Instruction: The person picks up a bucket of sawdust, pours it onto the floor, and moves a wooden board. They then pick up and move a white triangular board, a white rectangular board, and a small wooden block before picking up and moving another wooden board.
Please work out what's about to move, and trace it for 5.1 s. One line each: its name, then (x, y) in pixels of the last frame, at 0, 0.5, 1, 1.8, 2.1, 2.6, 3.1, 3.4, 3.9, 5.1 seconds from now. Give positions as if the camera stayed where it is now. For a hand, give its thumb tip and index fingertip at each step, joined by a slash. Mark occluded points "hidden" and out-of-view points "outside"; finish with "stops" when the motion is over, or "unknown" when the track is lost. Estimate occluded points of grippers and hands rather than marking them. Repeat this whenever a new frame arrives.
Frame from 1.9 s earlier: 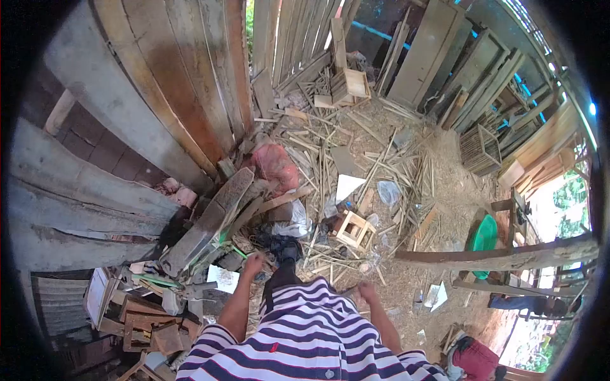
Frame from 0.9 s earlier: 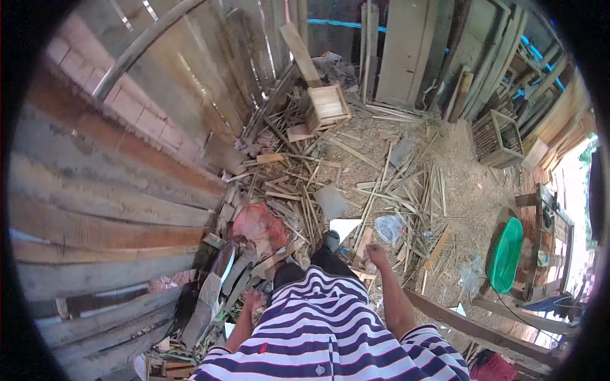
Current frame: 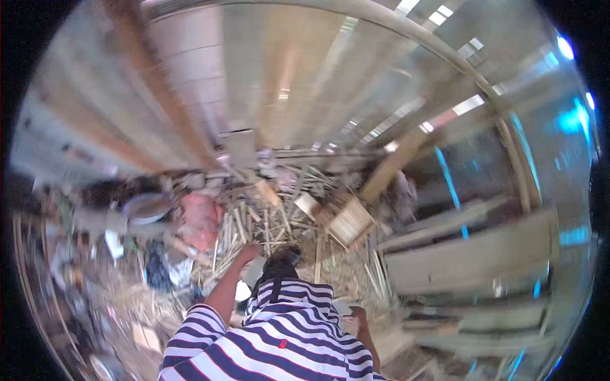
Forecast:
white triangular board: (242, 291) (242, 291) (242, 291) (242, 291) (239, 292) (250, 301) (237, 316) (204, 320) (157, 335) (77, 309)
left hand: (257, 251)/(256, 249) (258, 322)/(257, 319) (348, 346)/(351, 344) (284, 313)/(285, 313) (258, 303)/(252, 307) (262, 320)/(264, 319) (240, 360)/(237, 355) (221, 361)/(220, 355) (166, 362)/(164, 356) (77, 328)/(78, 325)
right hand: (349, 311)/(349, 304) (349, 221)/(348, 222) (312, 250)/(305, 250) (261, 279)/(259, 278) (242, 287)/(236, 284) (249, 298)/(248, 294) (230, 312)/(228, 310) (211, 319)/(207, 313) (142, 324)/(142, 320) (63, 289)/(68, 294)

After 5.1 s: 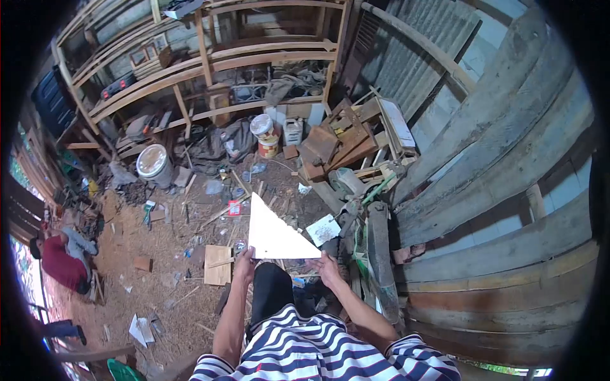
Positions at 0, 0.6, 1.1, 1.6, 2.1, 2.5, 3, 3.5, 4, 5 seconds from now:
white triangular board: (274, 236) (290, 148) (309, 124) (364, 124) (391, 118) (395, 124) stops
stained white rectangular board: (323, 230) (323, 230) (323, 230) (323, 230) (323, 230) (323, 230) (323, 230) (323, 230) (323, 230) (294, 197)
left hand: (251, 248)/(254, 246) (278, 163)/(277, 162) (287, 117)/(289, 118) (338, 96)/(339, 98) (377, 95)/(380, 92) (382, 98)/(386, 97) (364, 118)/(365, 120) (304, 166)/(303, 167) (324, 213)/(328, 213) (303, 179)/(300, 181)
right hand: (324, 251)/(314, 253) (285, 176)/(288, 175) (341, 124)/(338, 129) (380, 134)/(383, 141) (402, 122)/(402, 127) (396, 133)/(403, 137) (310, 160)/(314, 165) (268, 207)/(268, 209) (296, 227)/(297, 231) (279, 202)/(278, 210)

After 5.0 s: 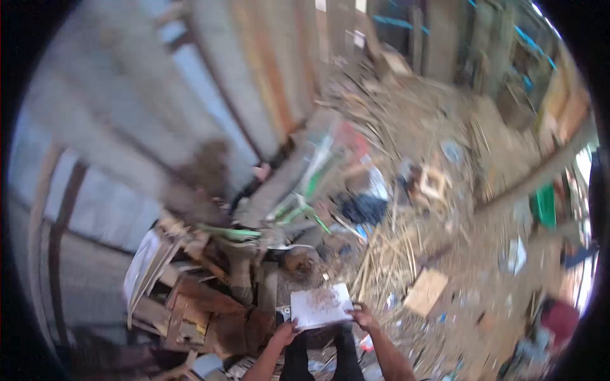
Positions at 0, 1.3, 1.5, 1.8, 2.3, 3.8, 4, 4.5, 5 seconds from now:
stained white rectangular board: (321, 306) (132, 279) (128, 279) (130, 278) (139, 269) stops
left hand: (294, 318)/(298, 318) (121, 309)/(120, 306) (121, 307)/(120, 304) (123, 306)/(119, 305) (154, 325)/(152, 323) (368, 321)/(368, 317) (395, 298)/(394, 296) (464, 175)/(463, 176) (451, 200)/(448, 203)
right hand: (346, 311)/(351, 303) (142, 274)/(142, 267) (129, 275)/(129, 264) (131, 273)/(130, 265) (163, 281)/(159, 271) (456, 304)/(454, 305) (478, 275)/(474, 275) (516, 210)/(513, 213) (508, 165)/(507, 169)

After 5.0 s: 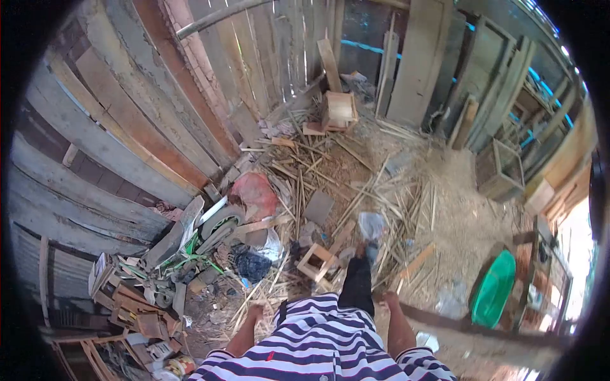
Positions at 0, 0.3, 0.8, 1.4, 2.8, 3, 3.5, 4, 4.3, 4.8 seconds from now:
small brown wooden block: hidden hidden hidden hidden (242, 168) (242, 168) (244, 174) (245, 170) (256, 160) (258, 148)
left hand: (266, 309)/(265, 310) (308, 279)/(306, 280) (327, 228)/(322, 228) (308, 123)/(306, 127) (302, 169)/(303, 170) (295, 172)/(297, 173) (271, 177)/(271, 177) (253, 178)/(256, 182) (262, 180)/(268, 183) (262, 162)/(263, 163)
right hand: (383, 293)/(381, 295) (412, 247)/(409, 247) (412, 181)/(409, 183) (362, 113)/(363, 113) (279, 135)/(276, 136) (260, 148)/(255, 147) (253, 172)/(246, 168) (256, 171)/(251, 166) (267, 157)/(264, 154) (264, 137)/(261, 142)

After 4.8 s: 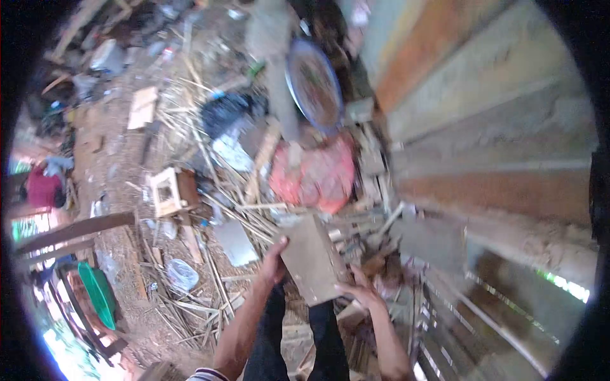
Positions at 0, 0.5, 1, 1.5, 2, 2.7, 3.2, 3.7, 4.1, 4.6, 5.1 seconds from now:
small brown wooden block: (314, 260) (219, 346) (88, 296) (40, 218) (60, 101) outside outside outside (250, 2) (256, 8) (256, 8)
left hand: (282, 241)/(295, 237) (185, 360)/(190, 341) (85, 308)/(96, 301) (39, 245)/(47, 239) (44, 120)/(52, 121) unknown
right hand: (337, 286)/(350, 263) (282, 358)/(294, 323) (91, 312)/(103, 284) (30, 210)/(43, 191) (66, 90)/(78, 85) outside outside (205, 4)/(213, 8) (245, 3)/(254, 8) (245, 9)/(255, 11) (179, 16)/(186, 17)

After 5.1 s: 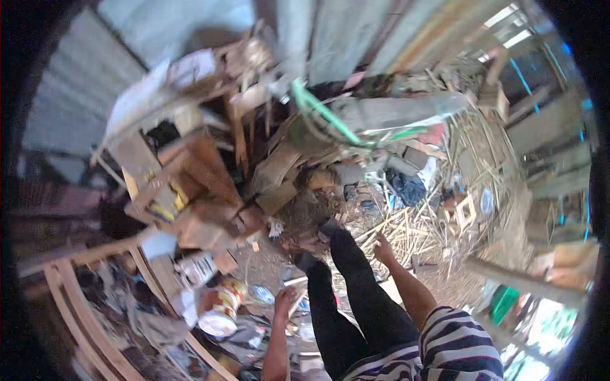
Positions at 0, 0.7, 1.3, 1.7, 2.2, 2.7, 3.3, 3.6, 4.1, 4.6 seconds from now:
left hand: (292, 289)/(294, 287) (321, 301)/(322, 298) (384, 331)/(382, 328) (401, 309)/(399, 308) (489, 231)/(487, 230) (497, 231)/(494, 233) (539, 206)/(536, 205) (540, 207)/(537, 206) (554, 223)/(553, 223) (548, 241)/(547, 240)
right hand: (376, 246)/(378, 232) (408, 343)/(413, 336) (402, 365)/(405, 360) (431, 346)/(429, 345) (506, 293)/(505, 289) (516, 257)/(513, 257) (542, 251)/(539, 252) (548, 256)/(544, 258) (550, 265)/(547, 266) (549, 270)/(546, 270)

